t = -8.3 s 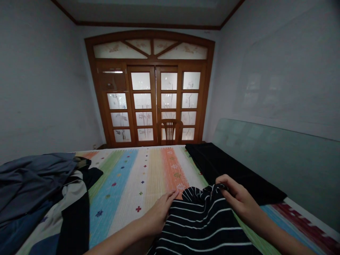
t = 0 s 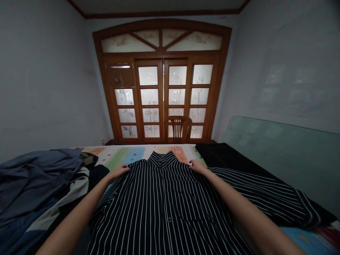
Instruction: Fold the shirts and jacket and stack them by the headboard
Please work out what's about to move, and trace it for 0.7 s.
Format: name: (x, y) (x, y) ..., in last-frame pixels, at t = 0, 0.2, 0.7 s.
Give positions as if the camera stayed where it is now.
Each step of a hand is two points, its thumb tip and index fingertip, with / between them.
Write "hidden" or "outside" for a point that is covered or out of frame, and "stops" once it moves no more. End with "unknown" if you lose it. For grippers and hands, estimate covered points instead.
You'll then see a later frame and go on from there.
black shirt with white stripes: (166, 207) (164, 205) (167, 198)
left hand: (131, 170)/(129, 172) (133, 166)/(134, 166) (133, 153)/(134, 154)
right hand: (187, 167)/(188, 164) (188, 168)/(189, 167) (191, 150)/(193, 149)

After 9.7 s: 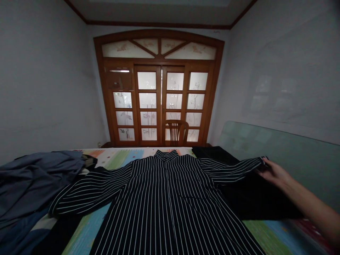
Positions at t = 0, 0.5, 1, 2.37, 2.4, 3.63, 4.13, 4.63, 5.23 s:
black shirt with white stripes: (169, 202) (162, 199) (162, 195) (167, 194) (167, 194) (167, 196) (170, 198) (168, 200) (164, 199)
right hand: (256, 152)/(255, 157) (167, 166)/(168, 169) (194, 187)/(190, 175) (190, 175)/(192, 169) (190, 175)/(192, 169) unknown

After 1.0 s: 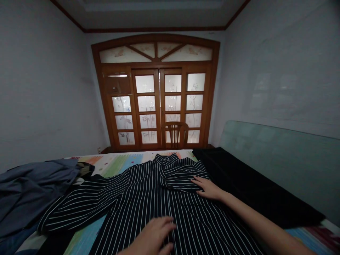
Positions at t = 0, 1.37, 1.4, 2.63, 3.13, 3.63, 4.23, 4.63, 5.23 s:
black shirt with white stripes: (162, 204) (168, 203) (168, 203) (167, 205) (170, 208) (168, 209) (164, 208) (164, 209) (169, 208)
left hand: (172, 237)/(177, 216) (174, 197)/(171, 186) (174, 198)/(170, 186) (86, 188)/(86, 184) (140, 198)/(146, 182) (127, 187)/(129, 181) (126, 178)/(126, 174) (143, 187)/(143, 177) (146, 179)/(151, 173)
right hand: (196, 193)/(191, 180) (191, 180)/(193, 173) (191, 180)/(193, 173) unknown

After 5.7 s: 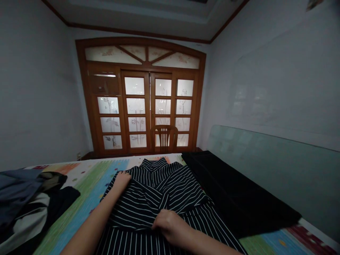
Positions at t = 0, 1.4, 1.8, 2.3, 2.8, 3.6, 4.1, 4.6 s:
black shirt with white stripes: (157, 211) (156, 212) (154, 210) (156, 215) (156, 212) (156, 215) (155, 215) (155, 220)
left hand: (128, 178)/(130, 182) (131, 171)/(129, 172) (125, 164)/(126, 164) (126, 179)/(128, 179) unknown
right hand: (162, 229)/(150, 232) (167, 167)/(168, 168) (164, 162)/(163, 163) (171, 170)/(170, 166) (165, 158)/(164, 152) (167, 181)/(163, 173) (174, 168)/(174, 165) (178, 169)/(179, 168)

